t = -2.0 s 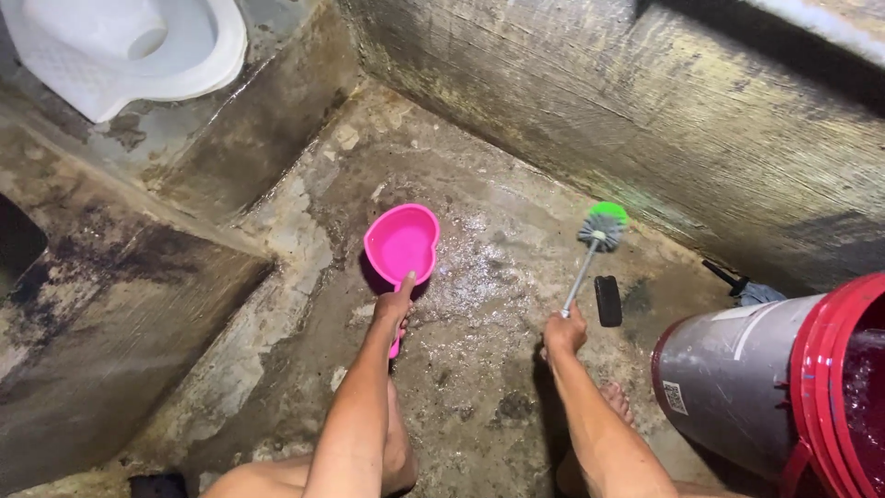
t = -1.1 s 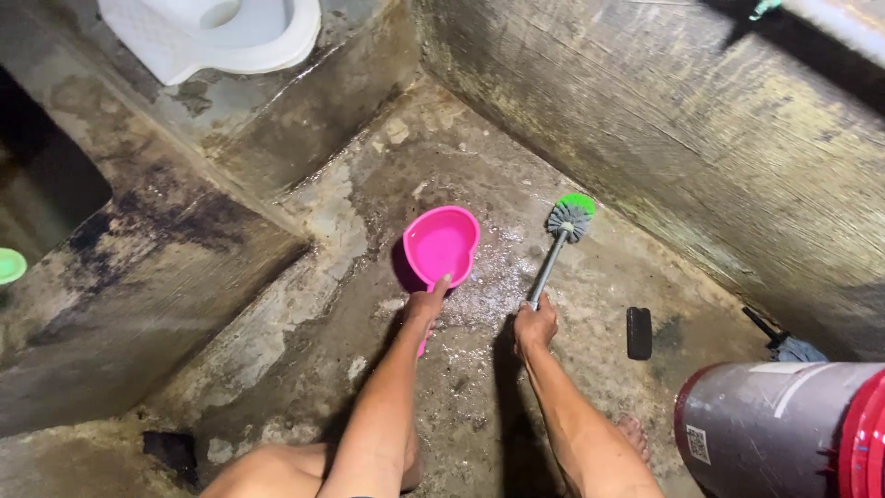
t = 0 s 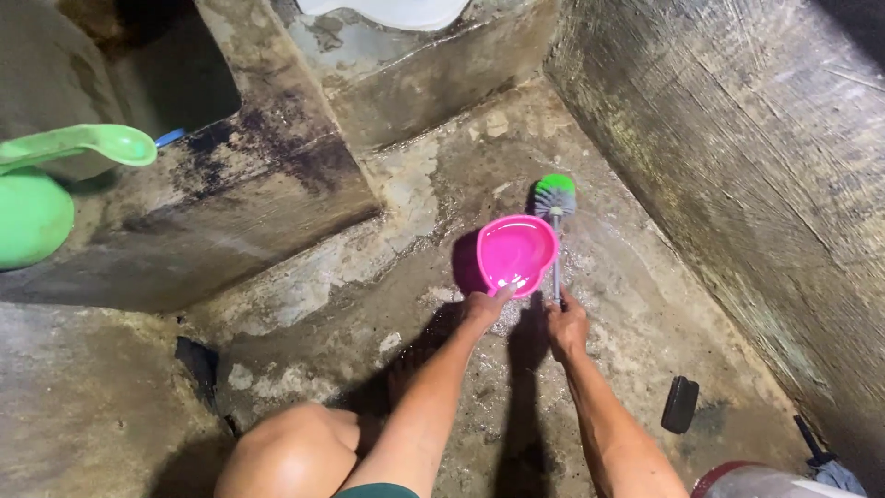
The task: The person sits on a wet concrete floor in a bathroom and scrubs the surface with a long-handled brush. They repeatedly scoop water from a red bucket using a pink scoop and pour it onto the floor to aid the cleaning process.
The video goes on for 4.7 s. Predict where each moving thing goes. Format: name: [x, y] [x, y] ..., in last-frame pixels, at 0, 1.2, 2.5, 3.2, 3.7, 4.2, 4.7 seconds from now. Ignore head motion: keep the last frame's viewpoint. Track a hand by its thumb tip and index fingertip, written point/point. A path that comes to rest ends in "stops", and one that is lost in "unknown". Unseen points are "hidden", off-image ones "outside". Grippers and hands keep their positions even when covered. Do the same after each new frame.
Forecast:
long-handled brush with green and grey bristles: [556, 224] [561, 209] [585, 227] [680, 321] [620, 276] [599, 269] [678, 337]
right hand: [549, 304]/[559, 285] [570, 282]/[577, 266] [578, 304]/[588, 291] [628, 379]/[648, 376] [572, 340]/[589, 329] [573, 345]/[585, 330] [627, 401]/[644, 392]

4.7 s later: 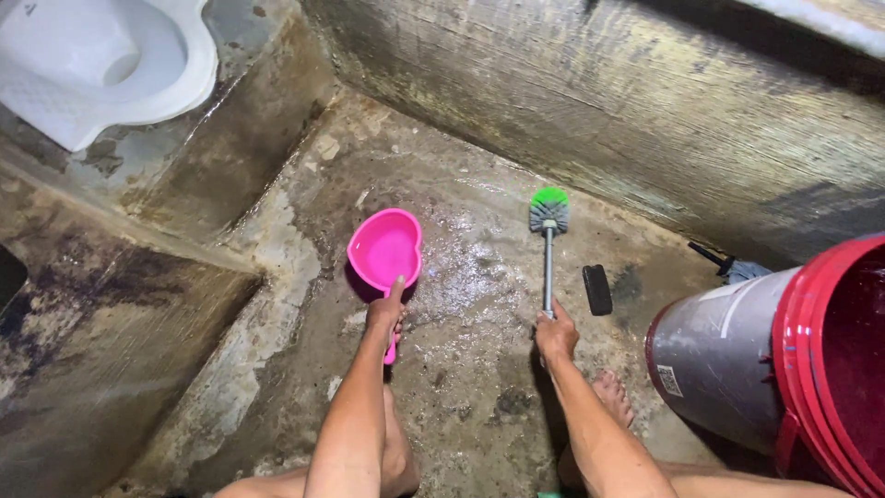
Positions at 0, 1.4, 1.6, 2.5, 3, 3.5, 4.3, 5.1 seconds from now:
long-handled brush with green and grey bristles: [549, 239] [532, 241] [555, 245] [516, 235] [529, 240] [560, 246] [504, 233] [525, 240]
right hand: [540, 315]/[550, 299] [524, 318]/[532, 298] [540, 322]/[552, 305] [495, 305]/[505, 285] [527, 316]/[537, 296] [528, 315]/[543, 300] [495, 308]/[504, 289] [502, 313]/[515, 296]

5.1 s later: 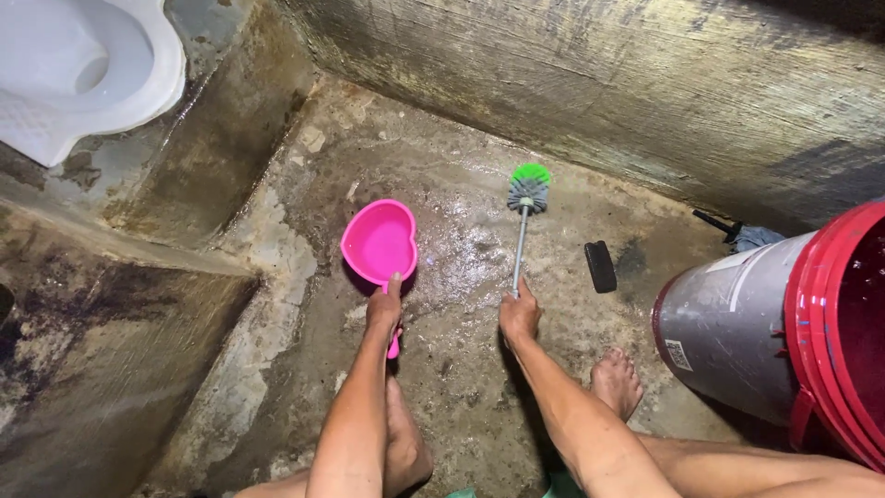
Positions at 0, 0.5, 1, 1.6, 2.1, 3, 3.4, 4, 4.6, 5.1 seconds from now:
long-handled brush with green and grey bristles: [524, 219] [503, 218] [513, 227] [519, 216] [504, 194] [541, 170] [554, 170] [505, 149] [553, 172] [511, 149]
right hand: [505, 296]/[518, 277] [514, 296]/[519, 271] [538, 307]/[538, 284] [565, 285]/[558, 261] [549, 257]/[541, 238] [603, 223]/[595, 205] [623, 223]/[607, 204] [577, 195]/[560, 173] [612, 225]/[605, 207] [579, 185]/[566, 171]

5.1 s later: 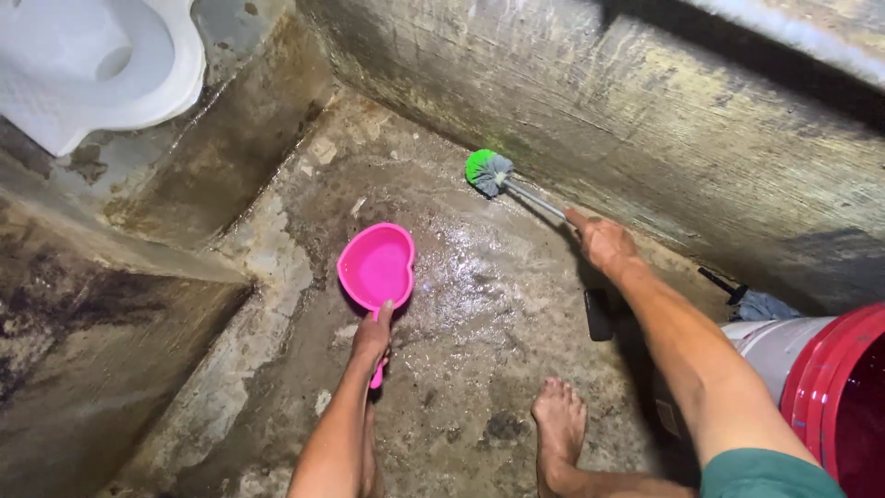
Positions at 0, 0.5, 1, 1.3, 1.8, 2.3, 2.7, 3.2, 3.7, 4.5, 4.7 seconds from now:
long-handled brush with green and grey bristles: [516, 188] [537, 203] [538, 205] [561, 218] [496, 186] [534, 207] [511, 191] [529, 206] [516, 196] [506, 190] [550, 217]
right hand: [580, 233]/[568, 216] [597, 256]/[584, 238] [601, 259]/[591, 243] [626, 274]/[618, 255] [554, 239]/[551, 232] [594, 258]/[584, 237] [575, 241]/[569, 232] [590, 260]/[578, 241] [582, 249]/[568, 233] [564, 247]/[556, 224] [611, 276]/[603, 254]

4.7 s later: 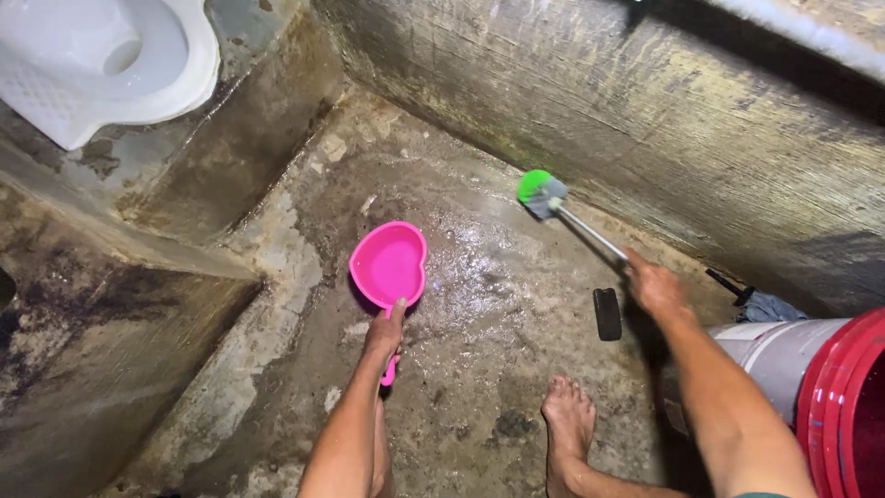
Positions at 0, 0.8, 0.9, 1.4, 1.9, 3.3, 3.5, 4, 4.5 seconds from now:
pink heart-shaped water scoop: [389, 270] [391, 269] [394, 270] [390, 269] [392, 268] [391, 271] [388, 266] [413, 240] [469, 226]
long-handled brush with green and grey bristles: [568, 217] [589, 225] [602, 231] [517, 189] [587, 224] [515, 196] [535, 211] [553, 226] [555, 228]
left hand: [399, 303]/[400, 321] [400, 303]/[401, 317] [402, 306]/[402, 318] [400, 304]/[397, 313] [406, 304]/[403, 314] [405, 305]/[408, 318] [397, 302]/[399, 318] [417, 274]/[400, 282] [478, 259]/[452, 268]
right hand: [629, 277]/[621, 255] [657, 304]/[646, 271] [669, 297]/[659, 271] [576, 247]/[564, 222] [652, 287]/[644, 262] [555, 260]/[550, 238] [582, 277]/[575, 255] [591, 290]/[586, 269] [592, 294]/[585, 276]

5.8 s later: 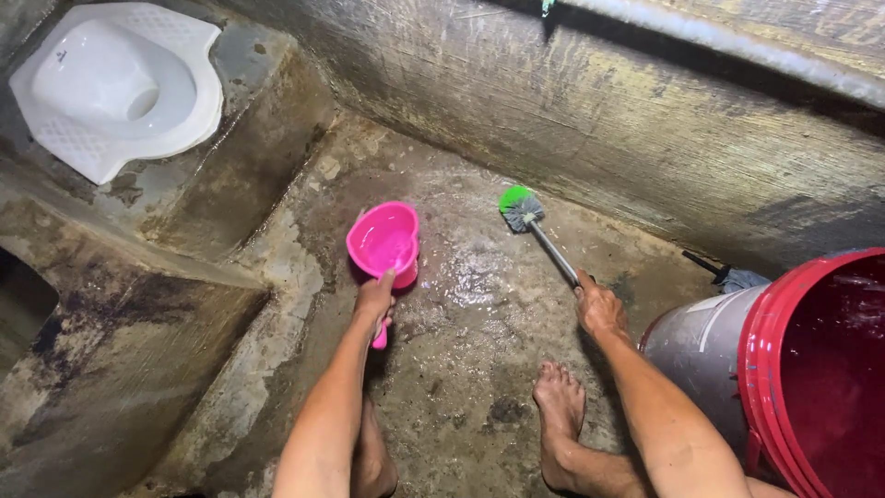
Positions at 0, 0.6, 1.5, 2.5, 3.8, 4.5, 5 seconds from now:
pink heart-shaped water scoop: [384, 245] [359, 280] stops
long-handled brush with green and grey bristles: [539, 232] [478, 228] [479, 184] [548, 214] [464, 164] [521, 185] [563, 200]
left hand: [390, 275]/[391, 288] [369, 311]/[371, 326] stops
right hand: [580, 293]/[578, 275] [510, 288]/[505, 270] [528, 229]/[517, 211] [602, 262]/[600, 250] [522, 203]/[509, 192] [584, 204]/[570, 198] [636, 215]/[616, 203]

